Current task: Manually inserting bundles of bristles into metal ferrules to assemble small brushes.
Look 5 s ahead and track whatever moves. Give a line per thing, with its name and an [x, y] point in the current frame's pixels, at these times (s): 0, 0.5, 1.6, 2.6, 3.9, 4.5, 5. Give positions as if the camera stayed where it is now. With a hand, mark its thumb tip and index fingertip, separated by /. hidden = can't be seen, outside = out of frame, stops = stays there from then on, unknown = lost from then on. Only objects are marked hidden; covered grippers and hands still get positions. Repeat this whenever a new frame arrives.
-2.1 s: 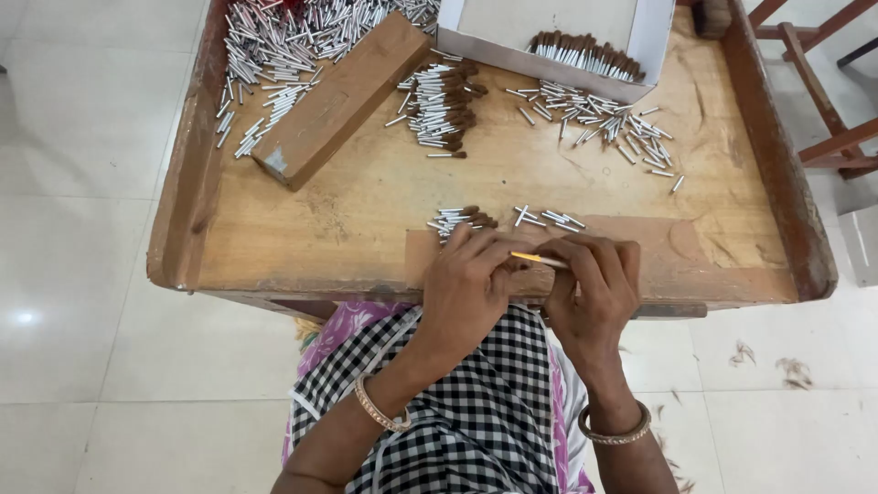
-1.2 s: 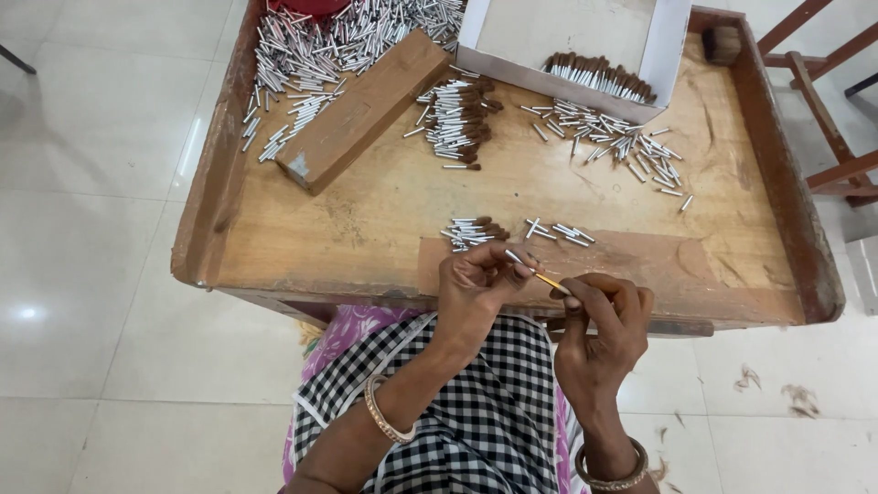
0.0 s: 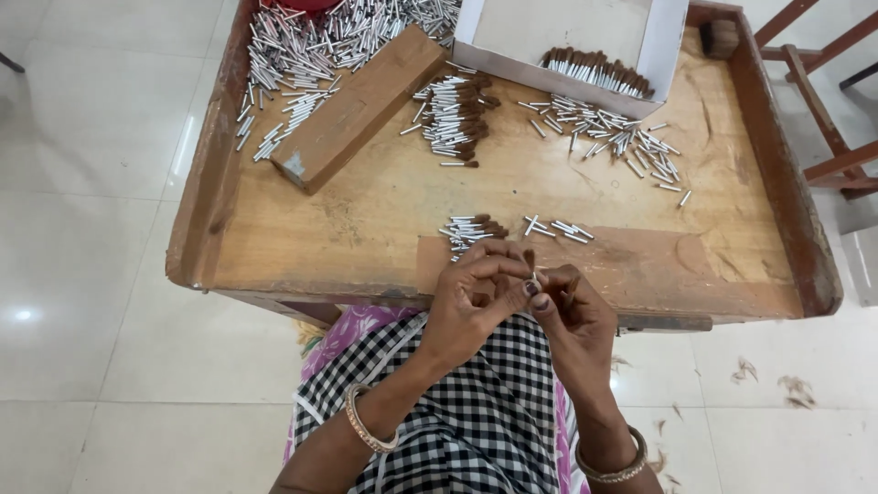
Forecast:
thin yellow-tipped stick: hidden [546, 218] [580, 264] [668, 255] hidden [567, 285] [630, 309]
metal ferrule with bristles: hidden hidden [552, 244] [581, 249] [457, 203] stops
metal ferrule with bristles: hidden hidden hidden hidden [537, 265] [525, 268] [549, 287]
left hand: [531, 289]/[532, 279] [480, 245]/[487, 226] [554, 245]/[560, 240] [553, 251]/[587, 236] [533, 255]/[536, 255] [529, 270]/[533, 265] [541, 293]/[555, 279]
right hand: [540, 295]/[533, 285] [565, 237]/[561, 224] [588, 271]/[581, 259] [607, 242]/[593, 238] [571, 278]/[584, 258] [579, 286]/[565, 278] [569, 277]/[568, 276]

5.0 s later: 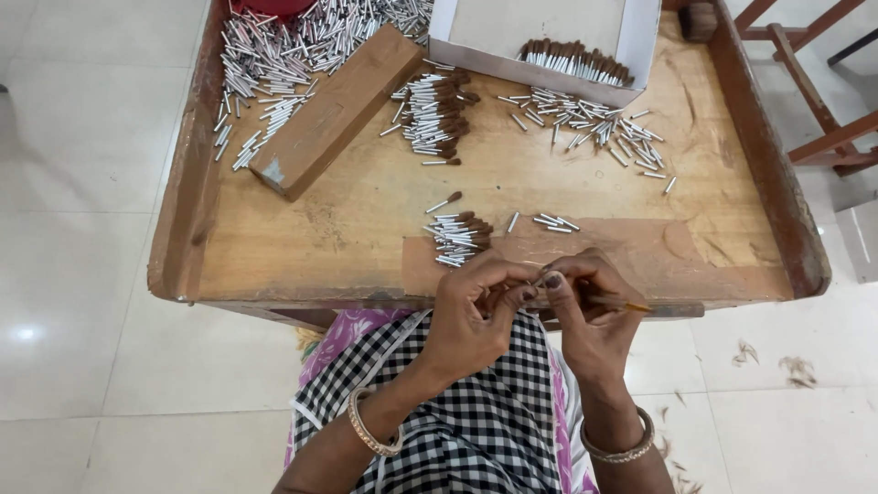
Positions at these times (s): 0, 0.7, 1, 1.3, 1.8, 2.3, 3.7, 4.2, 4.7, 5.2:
thin yellow-tipped stick: [615, 303] [530, 259] [521, 209] [572, 274] [546, 274] [600, 297] [567, 252] [544, 280] hidden hidden
metal ferrule with bristles: [534, 285] [477, 238] hidden hidden hidden hidden hidden hidden hidden hidden
metal ferrule with bristles: [512, 222] [512, 222] [509, 221] [522, 264] [497, 258] [527, 280] hidden hidden hidden hidden
metal ferrule with bristles: hidden hidden hidden hidden [554, 230] [554, 230] [516, 264] [499, 261] [526, 284] [514, 270]
left hand: [526, 291]/[540, 277] [472, 247]/[476, 229] [467, 240]/[468, 215] [508, 253]/[510, 251] [514, 262]/[509, 257] [519, 284]/[524, 266] [520, 267]/[521, 261] [512, 265]/[508, 258] [518, 287]/[525, 273] [518, 282]/[512, 274]
right hand: [553, 274]/[553, 273] [534, 260]/[530, 253] [527, 229]/[531, 217] [545, 261]/[547, 240] [562, 280]/[547, 267] [539, 268]/[542, 264] [565, 260]/[565, 246] [561, 289]/[546, 273] [541, 274]/[537, 271] [537, 287]/[527, 271]

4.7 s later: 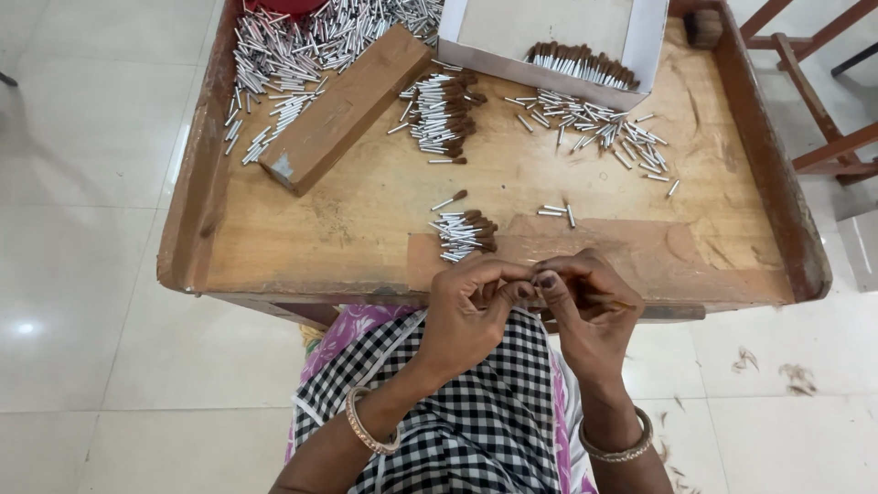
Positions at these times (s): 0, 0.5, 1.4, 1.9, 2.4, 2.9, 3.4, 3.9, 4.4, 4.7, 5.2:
thin yellow-tipped stick: hidden hidden [581, 267] [554, 270] [617, 299] [573, 276] [535, 257] [556, 268] [552, 273] [558, 274] [542, 264]
metal ferrule with bristles: [532, 283] [520, 268] hidden hidden hidden hidden hidden hidden hidden hidden hidden
metal ferrule with bristles: hidden [552, 219] [537, 263] [506, 254] [534, 279] [509, 257] hidden hidden hidden hidden hidden
metal ferrule with bristles: [554, 207] [554, 207] [554, 207] [554, 207] [554, 207] [554, 207] [527, 226] [502, 242] [508, 254] [499, 245] [498, 248]
left hand: [524, 285]/[532, 272] [524, 281]/[518, 272] [523, 256]/[526, 252] [514, 257]/[513, 252] [526, 285]/[537, 274] [511, 270]/[520, 264] [502, 263]/[522, 240] [510, 245]/[507, 238] [517, 263]/[518, 254] [507, 249]/[505, 243] [503, 250]/[505, 241]
right hand: [548, 272]/[544, 270] [543, 287]/[533, 270] [560, 263]/[555, 246] [570, 277]/[555, 264] [550, 272]/[547, 267] [521, 282]/[524, 276] [563, 254]/[542, 241] [575, 278]/[559, 261] [570, 279]/[554, 266] [579, 280]/[562, 268] [554, 269]/[544, 257]

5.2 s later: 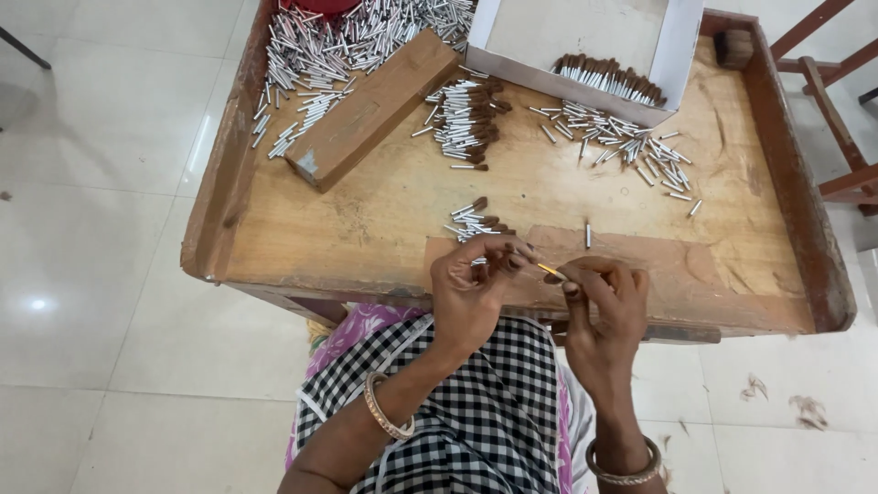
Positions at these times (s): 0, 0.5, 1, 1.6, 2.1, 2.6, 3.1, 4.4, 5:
thin yellow-tipped stick: [560, 274] [643, 300] [554, 285] [592, 263] [568, 287] [634, 309] hidden [602, 235] hidden
metal ferrule with bristles: [523, 255] [550, 291] [516, 258] hidden hidden hidden hidden hidden hidden
metal ferrule with bristles: [587, 236] [587, 236] [587, 236] [538, 263] [527, 267] [559, 294] [548, 281] hidden hidden
bunch of metal ferrules: [623, 144] [623, 144] [623, 144] [623, 144] [623, 144] [623, 144] [623, 144] [569, 231] [576, 235]
left hand: [522, 257]/[525, 249] [537, 293]/[555, 281] [492, 266]/[511, 251] [540, 268]/[540, 261] [535, 268]/[534, 260] [538, 295]/[555, 290] [548, 293]/[558, 290] [489, 239]/[497, 221] [556, 263]/[567, 261]
right hand: [572, 280]/[563, 267] [577, 281]/[565, 277] [563, 279]/[556, 276] [599, 271]/[596, 261] [583, 293]/[571, 282] [572, 285]/[567, 284] [547, 295]/[556, 299] [601, 245]/[591, 230] [584, 272]/[606, 237]

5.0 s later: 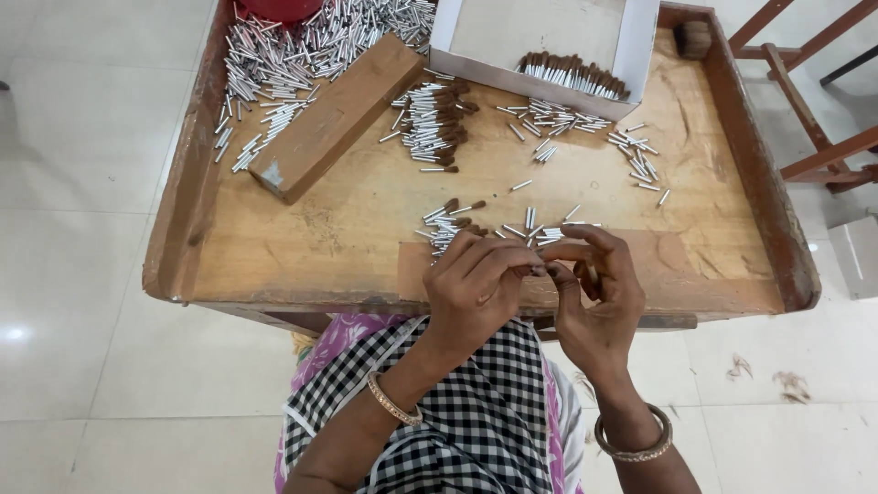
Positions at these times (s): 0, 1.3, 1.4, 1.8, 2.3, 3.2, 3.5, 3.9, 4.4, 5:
thin yellow-tipped stick: hidden [589, 298] [570, 283] [522, 246] [561, 249] [538, 272] [604, 321] [591, 291] [528, 236] [576, 235]
metal ferrule with bristles: [539, 266] [514, 272] [507, 266] hidden hidden hidden hidden hidden hidden hidden
metal ferrule with bristles: hidden hidden hidden hidden [520, 262] [494, 256] [525, 293] [511, 269] hidden hidden
left hand: [525, 259]/[533, 257] [511, 289]/[520, 276] [511, 279]/[518, 277] [444, 248]/[461, 230] [517, 270]/[524, 253] [494, 264]/[501, 253] [520, 296]/[527, 282] [514, 289]/[521, 282] [445, 251]/[462, 234] [521, 240]/[529, 227]
right hand: [553, 267]/[572, 230] [544, 276]/[536, 270] [552, 281]/[539, 262] [530, 258]/[525, 241] [548, 267]/[556, 242] [545, 281]/[540, 270] [542, 285]/[542, 275] [562, 278]/[540, 262] [535, 244]/[532, 231] [560, 255]/[569, 232]

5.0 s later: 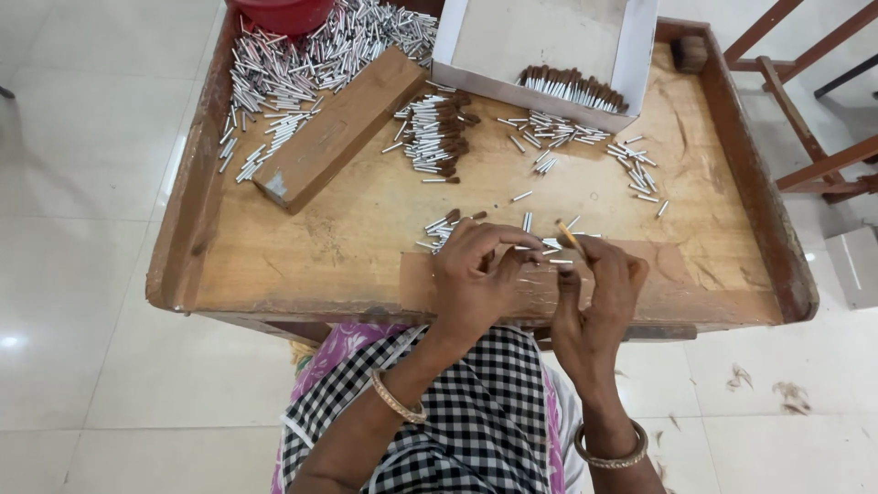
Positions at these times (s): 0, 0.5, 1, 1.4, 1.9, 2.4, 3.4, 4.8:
thin yellow-tipped stick: [576, 244] [565, 278] [555, 284] [549, 293] [563, 296] [580, 300] [528, 237] hidden
metal ferrule with bristles: [525, 250] [503, 254] [489, 258] [497, 274] [522, 284] [510, 272] hidden hidden
metal ferrule with bristles: hidden [514, 249] [514, 249] [514, 249] [514, 249] [514, 249] [514, 249] [524, 278]
left hand: [522, 249]/[530, 237] [519, 263]/[520, 253] [506, 268]/[509, 262] [510, 277]/[513, 273] [513, 302]/[519, 279] [506, 300]/[516, 276] [475, 266]/[495, 233] [514, 289]/[522, 274]
right hand: [561, 265]/[570, 241] [584, 284]/[569, 271] [577, 292]/[562, 279] [568, 302]/[548, 290] [543, 291]/[544, 266] [548, 279]/[532, 274] [548, 254]/[534, 231] [554, 280]/[553, 262]

